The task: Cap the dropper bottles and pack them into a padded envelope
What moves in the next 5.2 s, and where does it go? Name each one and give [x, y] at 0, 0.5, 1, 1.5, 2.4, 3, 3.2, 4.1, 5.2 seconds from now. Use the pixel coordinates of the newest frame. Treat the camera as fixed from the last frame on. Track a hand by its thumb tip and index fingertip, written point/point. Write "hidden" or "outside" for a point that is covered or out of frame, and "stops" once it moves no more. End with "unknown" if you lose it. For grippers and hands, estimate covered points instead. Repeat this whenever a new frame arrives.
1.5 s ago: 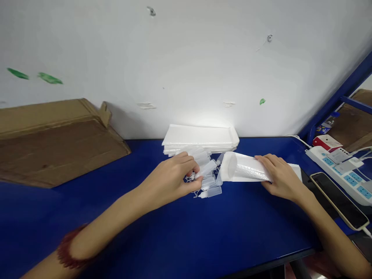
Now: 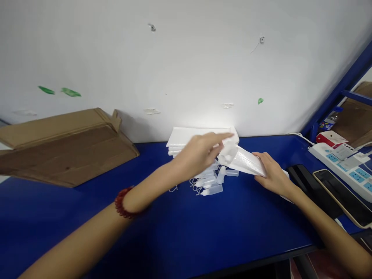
white padded envelope: [256, 166] [255, 163] [253, 165] [254, 165] [258, 169] [260, 171] [258, 176] [262, 197] [270, 191]
clear dropper bottle: hidden [190, 152] [200, 136] [217, 153] hidden hidden hidden hidden hidden
left hand: [221, 146]/[233, 138] [197, 155]/[195, 149] [193, 134]/[192, 133] [212, 148]/[210, 149] [230, 170]/[232, 172] [236, 175]/[240, 176] [231, 175]/[233, 182] [232, 201]/[233, 209] [229, 213]/[240, 197]
right hand: [257, 175]/[251, 155] [257, 172]/[253, 153] [257, 175]/[251, 155] [256, 175]/[250, 155] [255, 179]/[249, 157] [249, 182]/[247, 157] [248, 184]/[243, 163] [243, 212]/[230, 180] [240, 199]/[231, 185]

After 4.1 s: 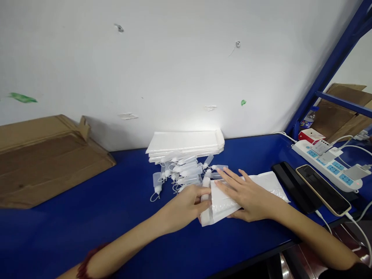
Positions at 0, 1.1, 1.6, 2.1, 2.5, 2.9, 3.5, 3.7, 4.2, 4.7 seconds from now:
white padded envelope: [244, 197] [253, 191] [264, 168] [256, 145] stops
white padded envelope: hidden hidden hidden hidden [187, 140] [207, 139] [259, 136] [268, 122] [245, 172] [236, 176]
left hand: [217, 204]/[218, 212] [216, 216]/[226, 198] [226, 162]/[228, 168] [236, 144]/[233, 142] [198, 145]/[198, 141] unknown
right hand: [230, 214]/[216, 182] [227, 201]/[218, 187] [246, 167]/[239, 157] [254, 158]/[250, 149] [249, 162]/[246, 152] [245, 163]/[242, 156] [237, 175]/[240, 156] [263, 150]/[262, 140] [256, 162]/[248, 159] [229, 195]/[229, 158]

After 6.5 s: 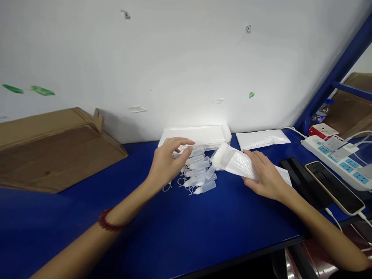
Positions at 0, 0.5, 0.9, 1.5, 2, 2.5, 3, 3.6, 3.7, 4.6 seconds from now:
white padded envelope: [250, 167] [252, 167] [250, 169] [251, 172] [252, 171] [251, 170] [251, 169] [254, 170] [253, 170] [249, 175]
clear dropper bottle: hidden hidden hidden hidden hidden [190, 149] [214, 158] hidden hidden hidden
left hand: [194, 148]/[196, 148] [204, 148]/[204, 145] [196, 142]/[192, 134] [226, 166]/[228, 171] [197, 147]/[199, 146] [194, 149]/[194, 146] [214, 162]/[208, 154] [222, 165]/[223, 167] [221, 164]/[222, 166] [223, 169]/[216, 185]
right hand: [245, 177]/[241, 152] [246, 175]/[241, 152] [244, 176]/[241, 153] [243, 180]/[236, 156] [243, 179]/[237, 158] [243, 178]/[237, 155] [244, 177]/[239, 154] [244, 177]/[239, 154] [244, 177]/[239, 155] [241, 185]/[236, 158]

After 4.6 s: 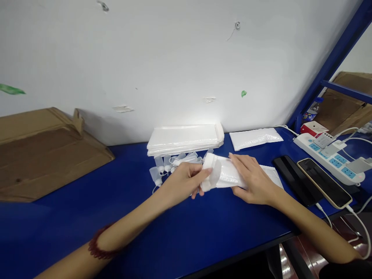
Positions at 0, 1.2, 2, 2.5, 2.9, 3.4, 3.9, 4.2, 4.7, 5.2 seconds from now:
white padded envelope: [241, 174] [245, 190] [256, 169] [255, 131] [257, 131] [252, 128] stops
left hand: [214, 170]/[208, 186] [206, 215]/[218, 208] [218, 177]/[222, 180] [245, 132]/[241, 129] unknown
right hand: [234, 185]/[228, 157] [218, 214]/[212, 208] [234, 189]/[225, 182] [251, 149]/[252, 133] [246, 154]/[249, 139] [239, 161]/[242, 145] [235, 166]/[237, 153] [234, 168]/[236, 155] stops

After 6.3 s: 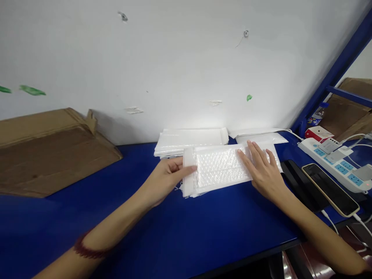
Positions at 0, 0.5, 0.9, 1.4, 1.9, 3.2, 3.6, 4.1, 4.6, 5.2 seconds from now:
white padded envelope: [231, 165] [237, 189] [245, 185] [242, 192] [242, 192] [247, 196] [245, 192] [242, 194] [239, 198] [240, 193]
clear dropper bottle: hidden hidden [194, 182] [191, 185] [198, 195] hidden hidden hidden hidden hidden
clear dropper bottle: hidden hidden hidden hidden hidden [205, 171] [189, 199] [200, 204] hidden hidden
left hand: [199, 165]/[203, 163] [215, 196]/[217, 191] [188, 179]/[190, 181] [186, 188]/[187, 185] [191, 198]/[196, 195] [205, 173]/[200, 174] [180, 204]/[175, 209] [191, 205]/[190, 210] [214, 204]/[210, 227] [182, 165]/[180, 162]
right hand: [259, 168]/[239, 150] [241, 197]/[219, 175] [245, 194]/[232, 176] [243, 202]/[230, 180] [242, 202]/[227, 174] [242, 208]/[226, 179] [243, 202]/[225, 174] [240, 202]/[224, 175] [234, 208]/[222, 180] [239, 203]/[225, 175]

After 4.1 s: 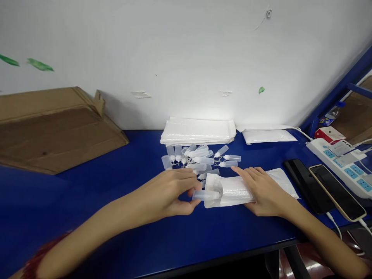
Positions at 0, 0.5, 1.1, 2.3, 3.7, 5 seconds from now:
white padded envelope: [251, 189] [247, 193] [246, 188] [246, 191] [256, 198] [269, 127]
left hand: [197, 196]/[195, 200] [220, 196]/[215, 219] [188, 155]/[185, 152] [219, 192]/[220, 201] [211, 213]/[224, 211] [251, 119]/[248, 119]
right hand: [244, 197]/[230, 169] [238, 202]/[228, 174] [243, 197]/[231, 169] [240, 199]/[229, 172] [229, 219]/[219, 209] [248, 178]/[246, 162]

